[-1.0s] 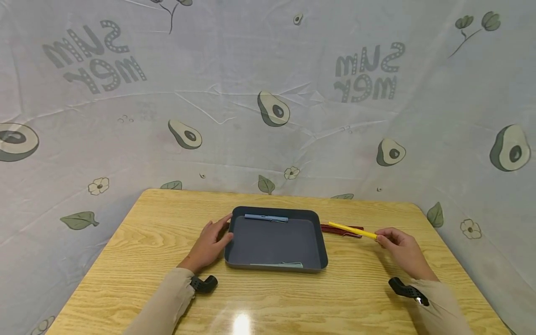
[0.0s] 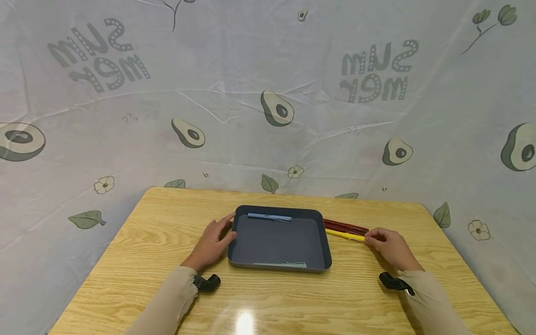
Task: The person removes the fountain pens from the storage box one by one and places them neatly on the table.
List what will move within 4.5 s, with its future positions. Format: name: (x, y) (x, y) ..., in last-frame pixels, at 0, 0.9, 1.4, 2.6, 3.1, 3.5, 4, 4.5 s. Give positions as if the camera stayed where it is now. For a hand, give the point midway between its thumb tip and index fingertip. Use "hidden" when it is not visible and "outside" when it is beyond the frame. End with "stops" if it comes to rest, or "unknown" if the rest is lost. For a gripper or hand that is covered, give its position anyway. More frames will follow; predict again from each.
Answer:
right hand: (369, 238) (358, 225) (339, 227) (301, 218) (293, 221) (292, 223) (293, 225) (294, 229)

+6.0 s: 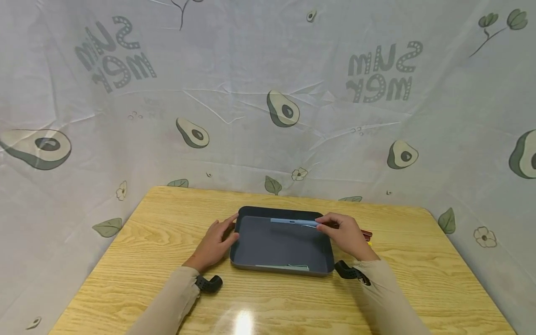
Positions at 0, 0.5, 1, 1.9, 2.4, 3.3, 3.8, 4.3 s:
blue fountain pen: (294, 221) (304, 220) (308, 209) (326, 203) (334, 206) (349, 215) (352, 218) (353, 218)
right hand: (321, 225) (332, 225) (338, 220) (347, 214) (355, 215) (369, 217) (371, 220) (371, 224)

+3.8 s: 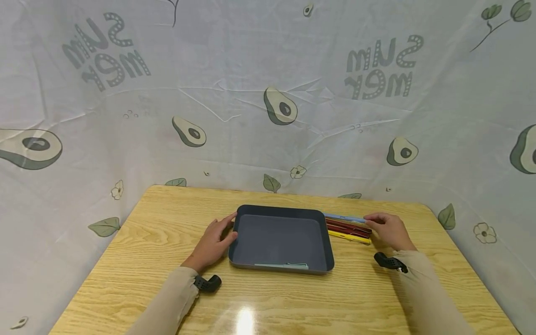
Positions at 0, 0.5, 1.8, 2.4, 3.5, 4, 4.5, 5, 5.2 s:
right hand: (370, 219) (370, 223) (377, 221) (365, 220) (340, 220) (330, 227) (316, 242) (304, 258) (304, 259)

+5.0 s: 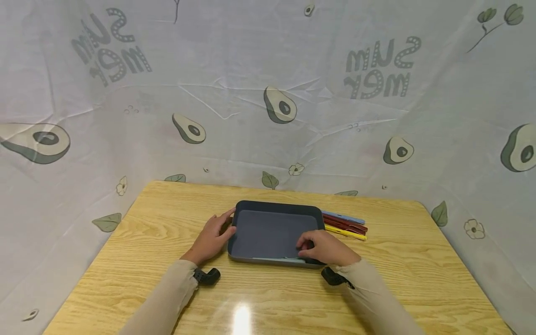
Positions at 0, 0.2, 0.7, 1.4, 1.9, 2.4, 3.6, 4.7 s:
pale green fountain pen: (279, 260) (279, 259) (278, 255) (277, 253) (277, 252) (281, 248) (288, 231) (290, 227)

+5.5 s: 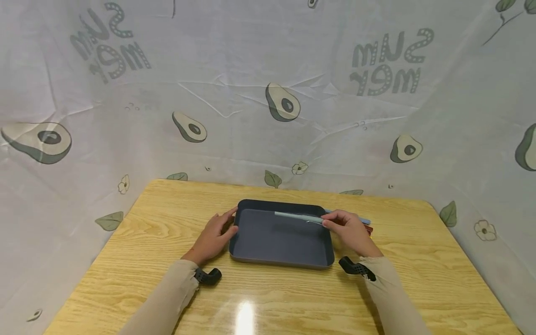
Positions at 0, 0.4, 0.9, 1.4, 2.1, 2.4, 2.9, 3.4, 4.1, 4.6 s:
pale green fountain pen: (300, 217) (333, 202) (343, 207) stops
left hand: (243, 218) (242, 218) (242, 218) (242, 218) (242, 217) (240, 213) (219, 198) (218, 202) (221, 205) (224, 206)
right hand: (328, 221) (359, 208) (368, 211) (364, 213) (373, 208) (374, 212) (386, 219) (379, 220) stops

